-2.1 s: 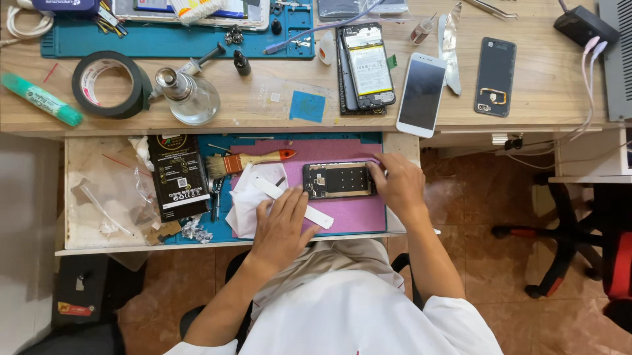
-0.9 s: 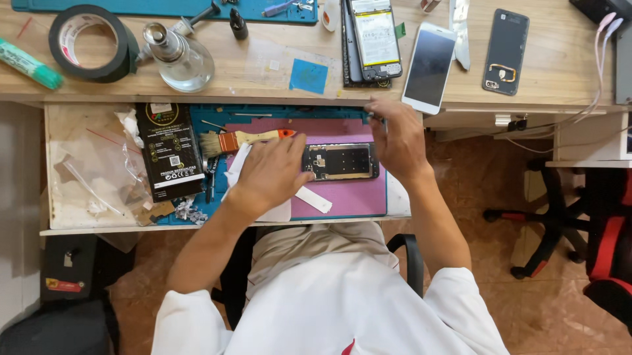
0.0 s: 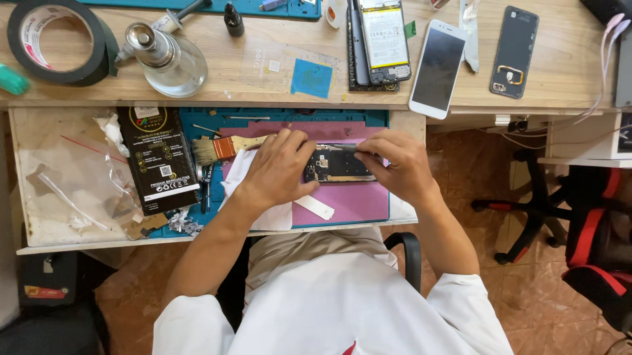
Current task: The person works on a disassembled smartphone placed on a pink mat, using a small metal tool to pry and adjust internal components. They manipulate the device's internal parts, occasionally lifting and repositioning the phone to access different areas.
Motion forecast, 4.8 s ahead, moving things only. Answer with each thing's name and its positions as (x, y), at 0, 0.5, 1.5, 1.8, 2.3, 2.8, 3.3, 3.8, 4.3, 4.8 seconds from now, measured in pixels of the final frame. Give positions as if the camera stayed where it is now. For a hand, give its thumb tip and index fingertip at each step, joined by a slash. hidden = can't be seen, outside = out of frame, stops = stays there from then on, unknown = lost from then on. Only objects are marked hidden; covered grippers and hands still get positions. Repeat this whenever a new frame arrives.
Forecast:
left hand: (312, 183)/(314, 147) (311, 182)/(314, 146) (312, 183)/(314, 145) (312, 184)/(314, 147) (312, 183)/(315, 147) (313, 184)/(314, 148) (313, 184)/(314, 148) (313, 184)/(315, 145) (313, 185)/(315, 147) (315, 167)/(312, 142)
right hand: (358, 149)/(355, 148) (352, 152)/(351, 149) (340, 145)/(347, 151) (339, 150)/(341, 150) (338, 140)/(328, 137) (342, 142)/(322, 137) (336, 154)/(330, 132) (341, 142)/(339, 137) (344, 149)/(338, 140) (348, 148)/(349, 145)

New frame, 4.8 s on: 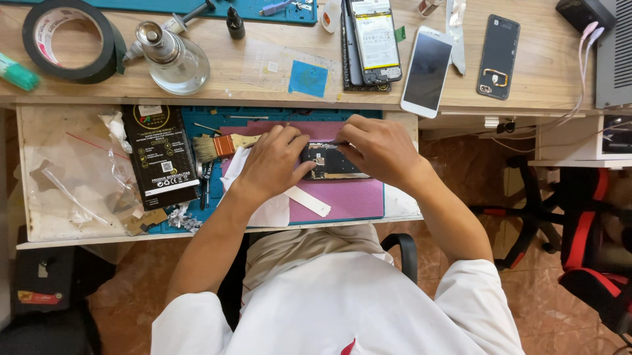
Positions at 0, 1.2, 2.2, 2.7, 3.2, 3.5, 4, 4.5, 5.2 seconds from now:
thin metal pry tool: (338, 144) hidden (317, 146) (318, 146) (319, 147) (319, 147) hidden hidden (328, 146)
left hand: (311, 164)/(308, 140) (305, 162)/(300, 150) (299, 154)/(299, 152) (296, 150)/(296, 154) (298, 151)/(297, 155) (297, 149)/(298, 154) (297, 149)/(298, 155) (297, 150)/(300, 152) (307, 152)/(307, 148)
right hand: (342, 144)/(343, 141) (317, 143)/(307, 138) (312, 150)/(303, 128) (314, 136)/(313, 131) (315, 144)/(307, 136) (311, 153)/(309, 132) (317, 138)/(314, 136) (321, 148)/(309, 139) (334, 144)/(333, 144)

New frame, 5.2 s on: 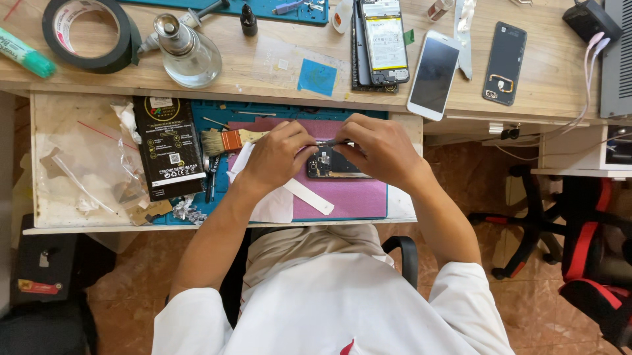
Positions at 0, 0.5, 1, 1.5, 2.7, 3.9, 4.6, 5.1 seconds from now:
thin metal pry tool: (336, 143) (342, 140) (343, 141) (347, 140) (379, 134) (377, 139) (362, 149) (339, 156)
left hand: (314, 149)/(313, 145) (303, 144)/(303, 143) (308, 138)/(312, 136) (300, 131)/(310, 122) (315, 123)/(314, 123) (296, 135)/(303, 134) (297, 136)/(302, 132) (302, 152)/(300, 148)
right hand: (341, 142)/(341, 141) (352, 142)/(351, 140) (352, 143)/(353, 139) (354, 142)/(354, 140) (379, 136)/(379, 131) (374, 142)/(372, 134) (363, 151)/(361, 145) (336, 155)/(336, 155)

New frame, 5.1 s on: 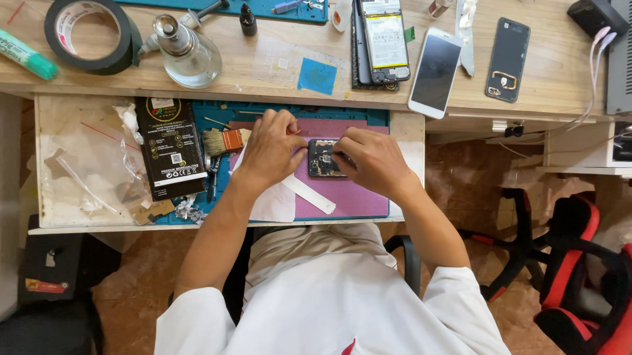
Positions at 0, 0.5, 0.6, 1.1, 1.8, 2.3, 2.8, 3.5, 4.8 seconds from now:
thin metal pry tool: (341, 155) hidden hidden hidden hidden hidden hidden (335, 149) (332, 146)
right hand: (337, 154)/(337, 154) (331, 154)/(331, 156) (323, 158)/(324, 152) (317, 153)/(317, 140) (321, 154)/(314, 136) (323, 148)/(322, 139) (328, 158)/(322, 147) (334, 151)/(332, 147) (326, 142)/(330, 143)

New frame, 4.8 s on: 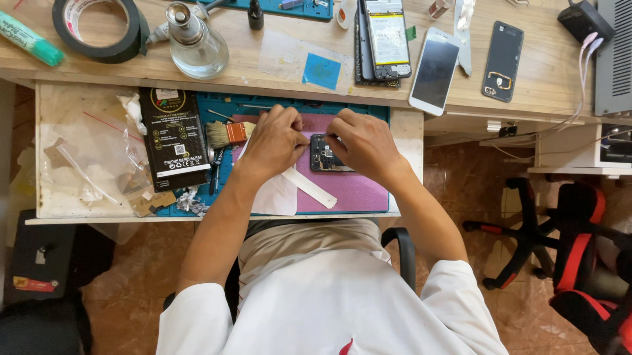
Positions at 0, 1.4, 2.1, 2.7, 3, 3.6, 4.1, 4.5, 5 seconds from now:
thin metal pry tool: (336, 138) hidden hidden hidden hidden (341, 142) (349, 152) (350, 148) (352, 143)
left hand: (302, 146)/(306, 146) (309, 152)/(309, 134) (309, 152)/(309, 139) (309, 153)/(308, 140) (309, 152)/(309, 140) (309, 157)/(308, 144) stops
right hand: (330, 134)/(334, 135) (324, 132)/(325, 134) (315, 126)/(320, 128) (320, 133)/(313, 129) (329, 137)/(334, 142) (339, 139)/(344, 139) (338, 149)/(343, 149) (332, 145)/(329, 152) (318, 145)/(312, 132)

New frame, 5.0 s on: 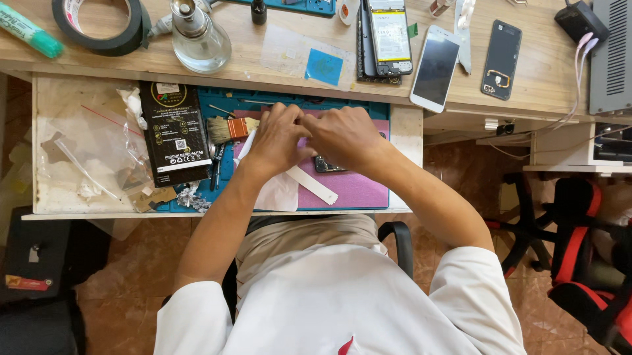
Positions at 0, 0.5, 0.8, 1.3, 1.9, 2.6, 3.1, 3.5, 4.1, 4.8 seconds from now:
thin metal pry tool: (354, 139) (356, 134) (363, 153) (352, 153) hidden hidden hidden hidden hidden hidden
left hand: (311, 156)/(308, 142) (316, 169)/(312, 134) (315, 163)/(313, 133) (314, 166)/(314, 131) (314, 165)/(315, 131) (314, 167)/(313, 132) (296, 133)/(300, 118) (297, 128)/(301, 117) (311, 150)/(314, 145) (311, 149)/(311, 145)
right hand: (320, 142)/(314, 128) (352, 136)/(353, 133) (355, 154)/(355, 149) (344, 150)/(345, 148) (336, 145)/(334, 149) (332, 140)/(320, 126) (334, 151)/(325, 129) (335, 150)/(326, 135) (333, 140)/(333, 135) (337, 147)/(337, 140)

